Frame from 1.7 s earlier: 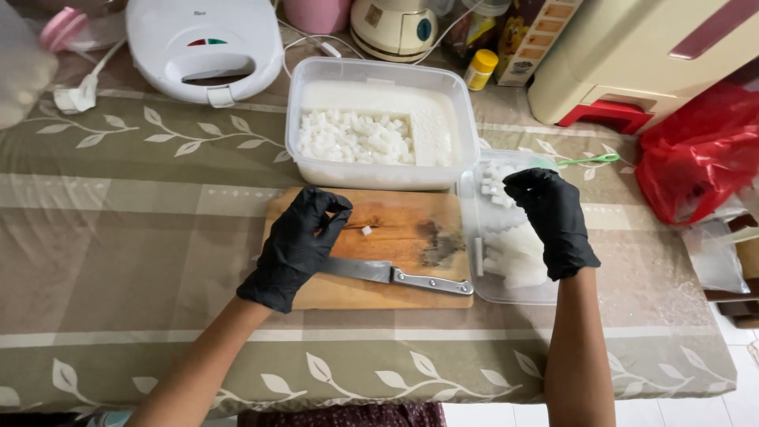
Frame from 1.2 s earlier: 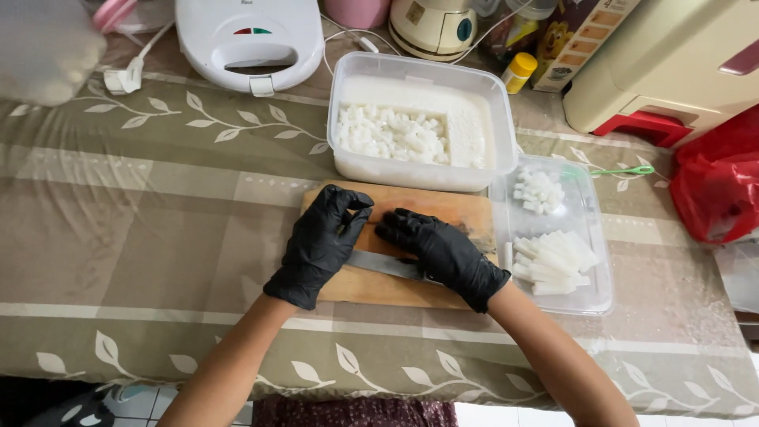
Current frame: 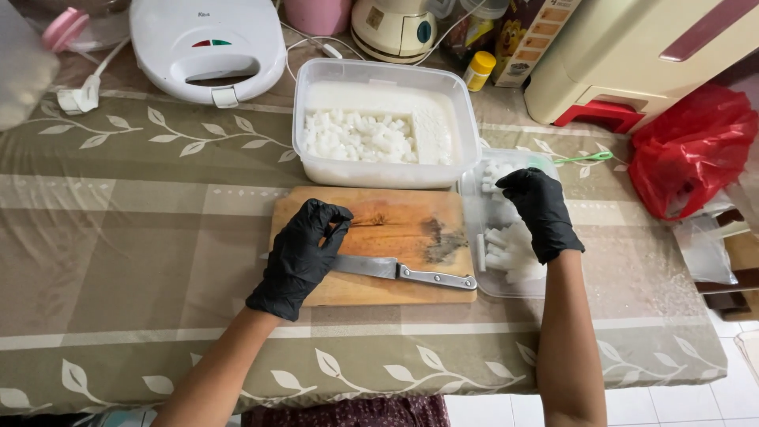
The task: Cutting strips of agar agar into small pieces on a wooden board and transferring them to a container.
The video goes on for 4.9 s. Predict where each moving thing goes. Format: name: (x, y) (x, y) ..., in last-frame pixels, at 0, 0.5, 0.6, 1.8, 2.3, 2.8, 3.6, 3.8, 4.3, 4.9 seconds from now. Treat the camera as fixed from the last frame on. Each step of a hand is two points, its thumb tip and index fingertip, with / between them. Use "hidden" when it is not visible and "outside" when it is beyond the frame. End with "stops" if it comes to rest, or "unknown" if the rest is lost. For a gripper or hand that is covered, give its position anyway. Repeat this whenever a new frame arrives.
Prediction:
steel kitchen knife: (370, 268) (370, 268) (370, 268) (370, 268) (370, 268) (370, 268) (360, 265) (360, 266) (407, 254) (426, 261)
white agar strip: (482, 251) (482, 251) (482, 251) hidden (477, 230) (394, 226) (358, 234) (358, 234) (358, 234) (368, 224)
left hand: (348, 227)/(346, 213) (353, 227)/(350, 213) (358, 227)/(357, 213) (469, 252)/(484, 220) (467, 238)/(467, 210) (383, 233)/(382, 213) (344, 221)/(336, 205) (344, 208)/(336, 187) (342, 191)/(337, 177) (367, 227)/(355, 222)
right hand: (502, 192)/(500, 180) (508, 189)/(506, 179) (508, 189)/(506, 178) (530, 200)/(526, 190) (524, 214)/(516, 190) (435, 225)/(430, 206) (380, 277)/(374, 258) (378, 279)/(375, 260) (415, 272)/(409, 251) (435, 277)/(428, 244)

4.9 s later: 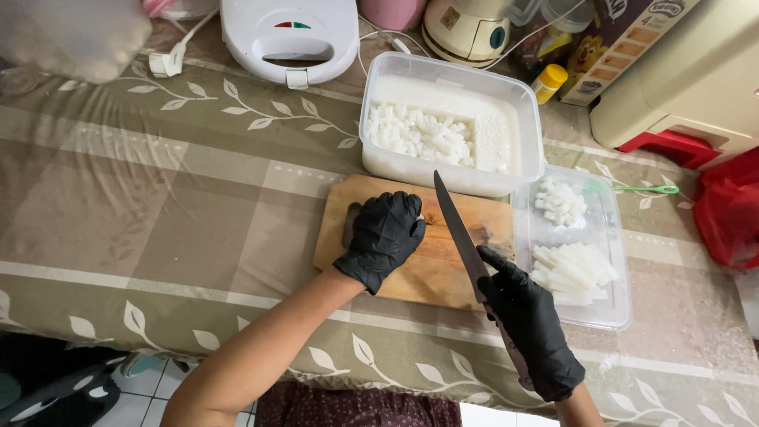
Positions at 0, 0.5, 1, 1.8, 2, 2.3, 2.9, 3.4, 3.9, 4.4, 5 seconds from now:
steel kitchen knife: (476, 266) (465, 274) (467, 275) (461, 270) (462, 268) (458, 271) (443, 260) (451, 271) (442, 269) (439, 266) (442, 274)
left hand: (419, 224)/(408, 217) (406, 220)/(403, 222) (409, 218)/(398, 224) (406, 222)/(398, 224) (403, 221)/(398, 226) (400, 219)/(393, 226) (410, 222)/(401, 204) (395, 227)/(393, 231) (399, 224)/(391, 226) (394, 226)/(392, 230) (393, 225)/(390, 229)
right hand: (484, 284)/(480, 250) (482, 293)/(470, 261) (487, 294)/(471, 259) (483, 293)/(467, 259) (482, 291)/(468, 258) (479, 292)/(465, 263) (462, 280)/(457, 252) (470, 291)/(457, 260) (464, 290)/(446, 258) (461, 287)/(442, 255) (466, 298)/(445, 264)

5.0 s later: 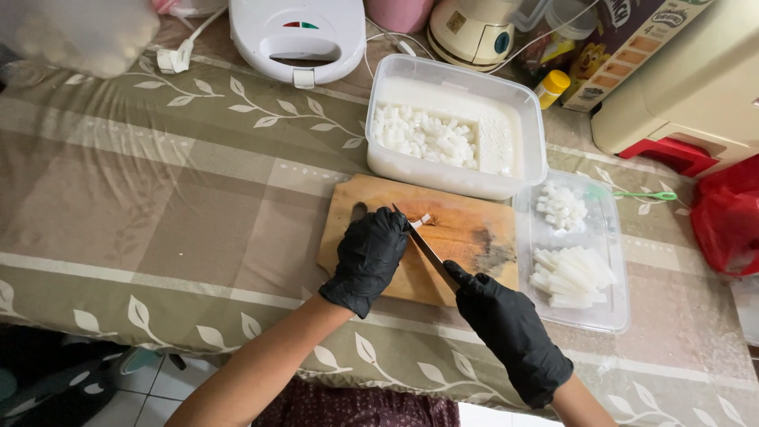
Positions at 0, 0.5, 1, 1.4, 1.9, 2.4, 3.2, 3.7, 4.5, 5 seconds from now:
steel kitchen knife: (447, 275) (447, 276) (444, 279) (441, 281) (429, 271) (435, 273) (409, 257) (418, 265) stops
left hand: (399, 226)/(396, 229) (393, 222)/(396, 232) (398, 238)/(393, 236) (395, 231)/(392, 236) (399, 230)/(393, 236) (401, 216)/(397, 201) (394, 233)/(405, 222) (410, 228)/(404, 208) (483, 245)/(490, 216) (582, 226)/(595, 198)
right hand: (470, 299)/(451, 265) (472, 298)/(450, 266) (461, 302)/(448, 269) (460, 303)/(444, 270) (452, 294)/(433, 259) (451, 294)/(440, 265) (431, 270)/(428, 265) (437, 246)/(416, 197) (557, 207)/(560, 189) (576, 217)/(583, 205)

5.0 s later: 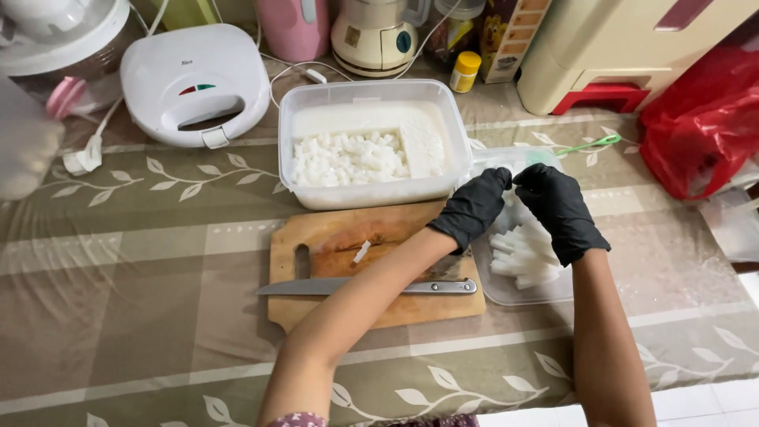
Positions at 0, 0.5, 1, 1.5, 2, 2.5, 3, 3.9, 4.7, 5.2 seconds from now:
left hand: (523, 200)/(527, 169) (535, 192)/(541, 160) (521, 196)/(528, 166) (385, 229)/(380, 207) (360, 267)/(352, 240) (358, 260)/(348, 236) (367, 252)/(354, 250) (534, 180)/(528, 172) (417, 234)/(419, 222) (326, 239)/(326, 229)
right hand: (518, 191)/(520, 178) (517, 192)/(524, 181) (514, 194)/(520, 186) (445, 212)/(440, 198) (351, 262)/(344, 252) (360, 259)/(358, 245) (478, 198)/(470, 181) (519, 194)/(522, 177) (511, 189)/(505, 177) (367, 272)/(347, 261)

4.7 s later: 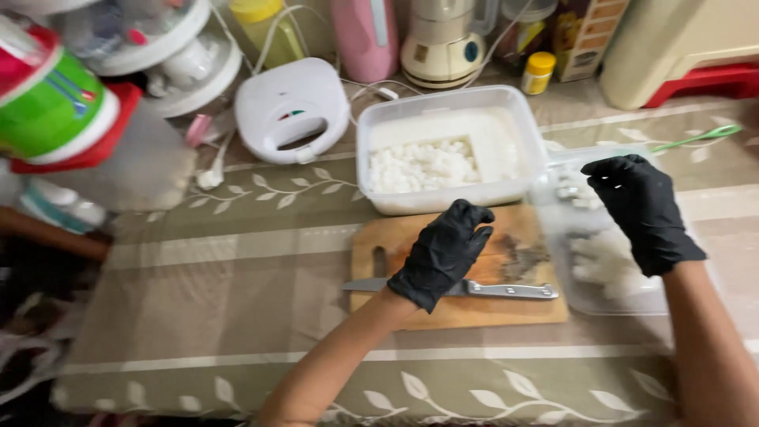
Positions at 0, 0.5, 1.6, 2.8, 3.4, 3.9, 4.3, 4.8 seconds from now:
white agar strip: hidden hidden hidden hidden hidden hidden (630, 220) (560, 218)
left hand: (489, 227)/(491, 216) (401, 234)/(401, 225) (403, 243)/(404, 233) (420, 246)/(426, 235) (603, 232)/(611, 210) (618, 220)/(621, 201) (625, 216)/(625, 206) (548, 224)/(549, 211)
right hand: (595, 181)/(587, 169) (440, 264)/(421, 254) (558, 193)/(552, 182) (648, 218)/(632, 199) (652, 245)/(636, 226) (643, 244)/(633, 225) (636, 224)/(637, 207) (579, 222)/(569, 203)

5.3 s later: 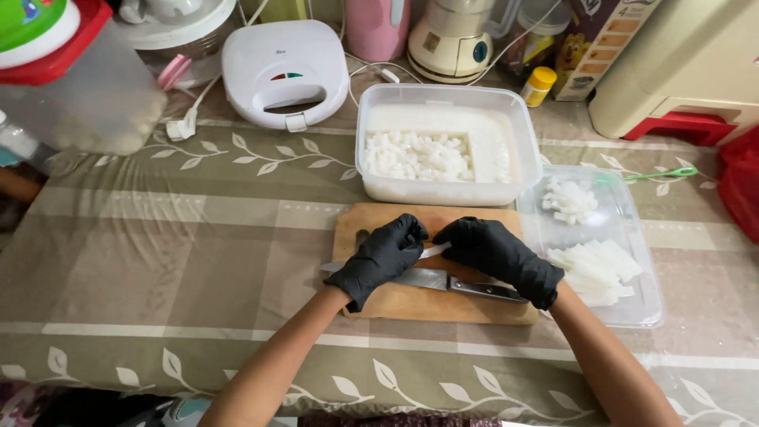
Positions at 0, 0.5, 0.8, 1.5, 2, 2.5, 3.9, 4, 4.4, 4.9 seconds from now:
steel kitchen knife: (427, 279) (427, 279) (427, 279) (419, 273) (473, 277) (469, 286) (459, 281) (456, 278) (461, 290) (464, 290)
white agar strip: (434, 250) (423, 246) (424, 246) (415, 250) (415, 250) (427, 246) stops
left hand: (421, 245)/(423, 232) (427, 251)/(418, 228) (427, 255)/(416, 227) (410, 222)/(406, 204) (411, 223)/(410, 209) (427, 251)/(419, 245) (426, 249)/(412, 245) stops
right hand: (441, 255)/(436, 239) (434, 250)/(431, 236) (444, 243)/(437, 234) (454, 298)/(435, 271) (489, 297)/(479, 291) (490, 313)/(479, 271) (482, 306)/(464, 267) (483, 301)/(463, 264) (486, 314)/(467, 276) (494, 320)/(475, 278)

